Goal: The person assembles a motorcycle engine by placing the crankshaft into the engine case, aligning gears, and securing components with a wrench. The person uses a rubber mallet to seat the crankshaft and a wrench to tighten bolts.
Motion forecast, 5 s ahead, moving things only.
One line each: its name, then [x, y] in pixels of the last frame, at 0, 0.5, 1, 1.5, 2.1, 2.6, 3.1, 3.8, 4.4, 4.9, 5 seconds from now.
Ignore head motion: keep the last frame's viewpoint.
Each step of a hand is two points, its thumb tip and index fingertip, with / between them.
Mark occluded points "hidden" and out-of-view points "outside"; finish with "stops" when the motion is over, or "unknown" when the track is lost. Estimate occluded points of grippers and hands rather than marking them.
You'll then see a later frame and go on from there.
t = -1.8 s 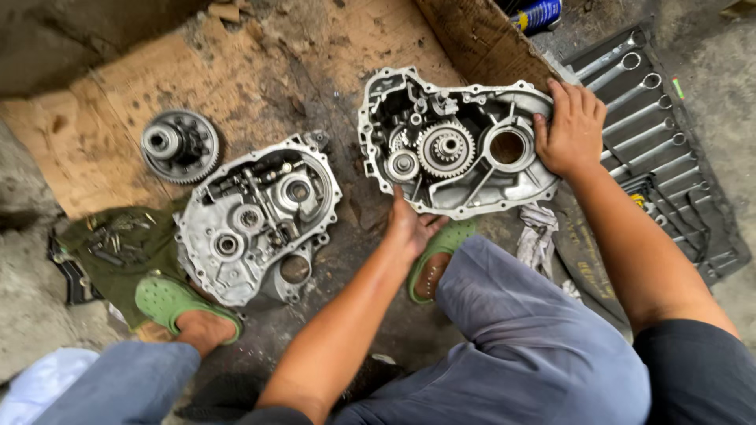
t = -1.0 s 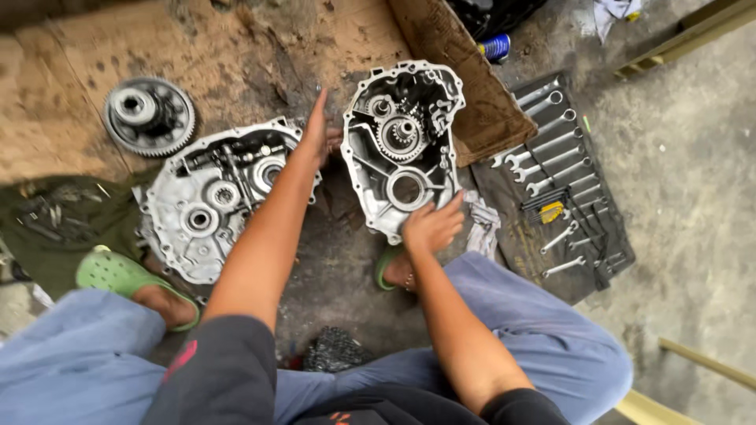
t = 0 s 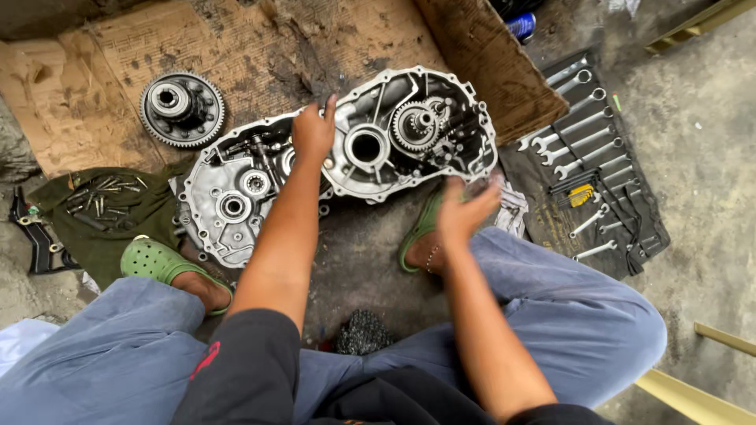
aluminium engine case half with gears: [408, 133] [388, 135] [370, 145] [359, 145] [355, 150] [366, 157] [377, 151] [365, 143] stops
left hand: [338, 90]/[322, 109] [340, 78]/[314, 92] [303, 118]/[285, 138] [294, 112]/[272, 125] [293, 110]/[270, 122] [295, 147]/[277, 162] [312, 125]/[289, 139] [297, 115]/[273, 129] [298, 113]/[274, 127] [304, 109]/[281, 125] [306, 110]/[282, 126]
right hand: [455, 173]/[503, 168] [470, 127]/[476, 127] [442, 102]/[447, 95] [439, 112]/[452, 99] [445, 139]/[457, 128] [446, 114]/[453, 101] [458, 116]/[464, 107] [475, 98]/[457, 99] [457, 107]/[420, 131] [451, 101]/[423, 128] [458, 100]/[427, 122]

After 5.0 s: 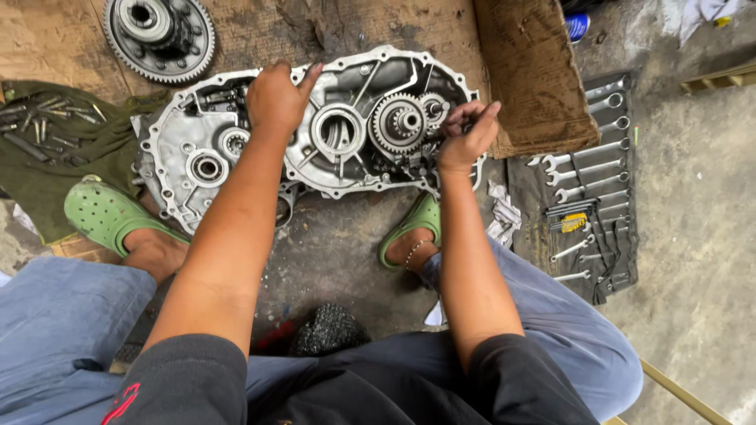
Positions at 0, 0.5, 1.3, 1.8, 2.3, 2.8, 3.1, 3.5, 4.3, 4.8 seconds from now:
aluminium engine case half with gears: [378, 124] [381, 126] [395, 129] [388, 135] [389, 136] [391, 131] [393, 134] stops
left hand: [320, 69]/[288, 81] [321, 71]/[289, 83] [322, 74]/[284, 74] [315, 73]/[280, 76] [317, 75]/[282, 77] [315, 77]/[281, 77] [320, 76]/[285, 73] [316, 77]/[280, 80] [322, 86]/[286, 91] [319, 82]/[283, 91]
right hand: [499, 106]/[457, 121] [474, 98]/[451, 122] [499, 125]/[446, 142] [455, 125]/[461, 108] [452, 123]/[457, 108] [482, 135]/[448, 156] [481, 137]/[447, 159] [481, 135]/[447, 157] [489, 142]/[444, 161] [499, 140]/[452, 156]

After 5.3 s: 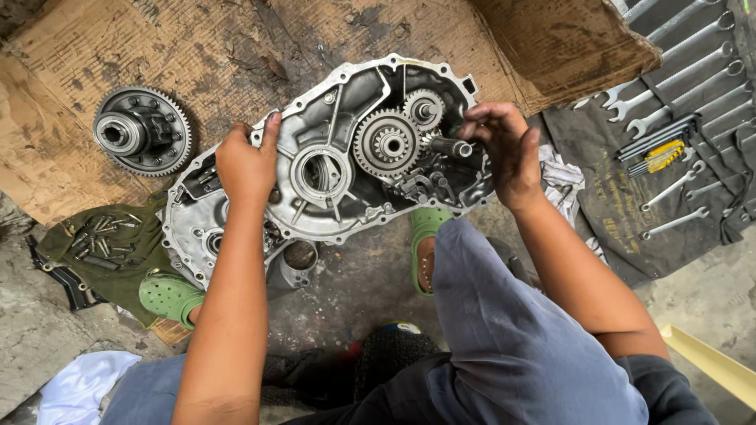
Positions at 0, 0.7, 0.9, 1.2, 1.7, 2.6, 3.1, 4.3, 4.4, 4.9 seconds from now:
left hand: [278, 120]/[251, 138] [277, 116]/[250, 135] [278, 116]/[252, 139] [278, 115]/[252, 136] [277, 117]/[247, 132] [414, 211]/[400, 174] [423, 206]/[395, 172] [424, 197]/[398, 176] stops
right hand: [530, 133]/[478, 118] [423, 214]/[434, 178] [423, 207]/[436, 176] [423, 206]/[437, 176] [467, 184]/[459, 170] [455, 195]/[439, 175] [439, 185]/[442, 172] stops

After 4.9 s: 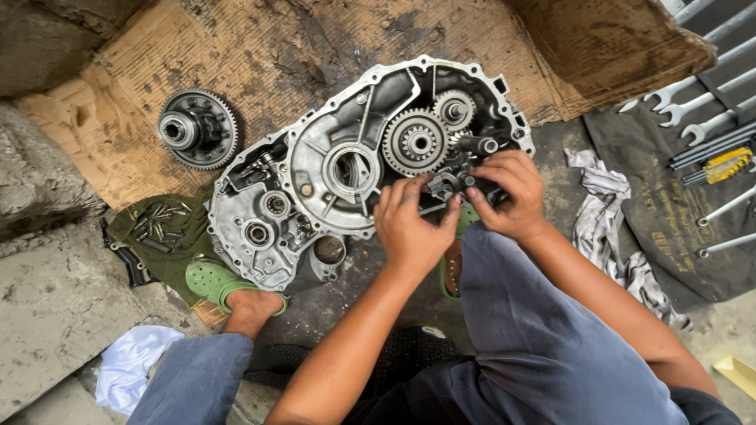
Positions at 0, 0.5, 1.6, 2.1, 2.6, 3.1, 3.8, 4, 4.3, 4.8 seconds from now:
aluminium engine case half with gears: [406, 146] [414, 142] [451, 160] [449, 158] [449, 161] [426, 157] [402, 159] stops
large ring gear assembly with bearing: [197, 129] [197, 129] [211, 134] [216, 135] [209, 138] [128, 144] [337, 192] [340, 186] [352, 178] [348, 174]
left hand: [455, 199]/[427, 180] [398, 222]/[373, 199] [232, 148]/[179, 119] [237, 137]/[179, 116] [219, 137]/[164, 122] [154, 175]/[82, 129] [333, 238]/[329, 174] [337, 232]/[332, 167] [354, 220]/[348, 153] [354, 213]/[346, 146]
right hand: [470, 187]/[476, 173] [475, 187]/[480, 171] [579, 155]/[587, 140] [578, 159]/[583, 148] [575, 157]/[587, 141] [538, 132]/[549, 116] [489, 137]/[508, 118] stops

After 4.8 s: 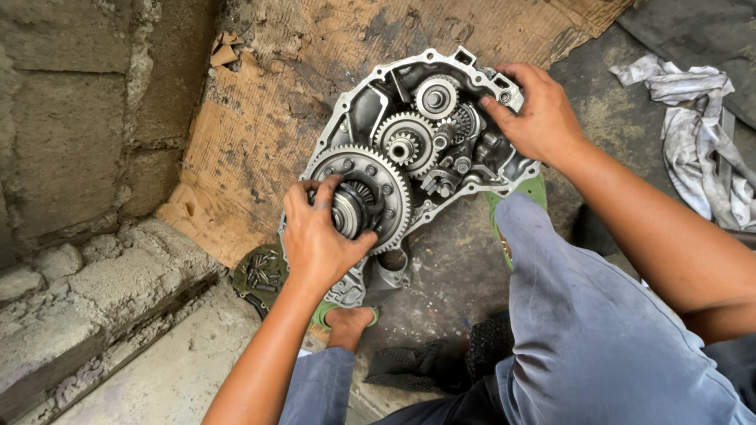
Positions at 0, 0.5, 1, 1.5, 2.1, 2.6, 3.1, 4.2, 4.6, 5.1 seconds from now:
aluminium engine case half with gears: [417, 156] [421, 144] [423, 140] [424, 134] [425, 130] [409, 119] [408, 117] [412, 130] stops
left hand: [369, 235]/[338, 180] [368, 207]/[337, 174] [378, 200]/[341, 172] [376, 199]/[344, 173] [381, 190]/[346, 163] [360, 216]/[354, 211] [379, 209]/[367, 206] [338, 138]/[329, 150] [350, 128]/[337, 149] [301, 145]/[314, 146]
right hand: [486, 103]/[500, 72] [489, 96]/[502, 68] [490, 92]/[504, 63] [496, 89]/[507, 61] [498, 78]/[508, 53] [493, 64]/[506, 37] [491, 58]/[507, 34] [494, 76]/[507, 49] [495, 77]/[509, 53] [491, 79]/[506, 47]

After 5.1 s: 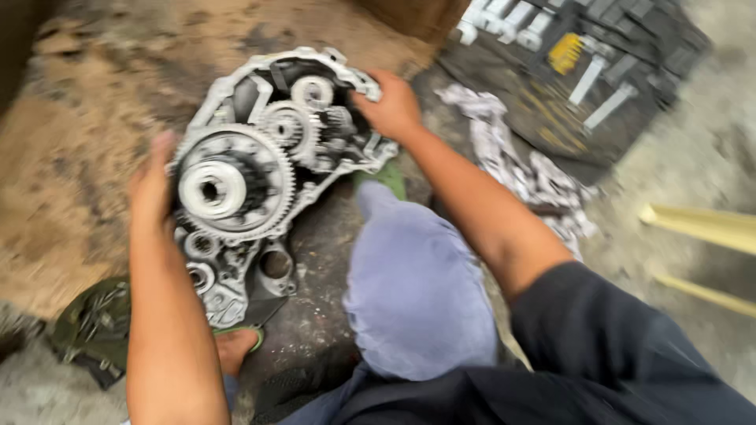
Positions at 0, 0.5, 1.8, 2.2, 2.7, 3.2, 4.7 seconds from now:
aluminium engine case half with gears: [283, 142] [273, 137] [277, 127] [270, 128] [260, 141] stops
black rubber mallet: [537, 209] [537, 209] [502, 253] hidden hidden hidden [124, 250]
left hand: [162, 140]/[178, 148] [162, 206]/[200, 180] [164, 228]/[211, 199] [165, 229]/[212, 198] [167, 225]/[221, 189] [167, 226]/[208, 184] [172, 229]/[212, 180]
right hand: [350, 93]/[360, 70] [473, 216]/[492, 202] [525, 197]/[555, 171] [479, 211]/[482, 190] [477, 219]/[487, 201] [518, 152]/[538, 133] [232, 167]/[253, 132]

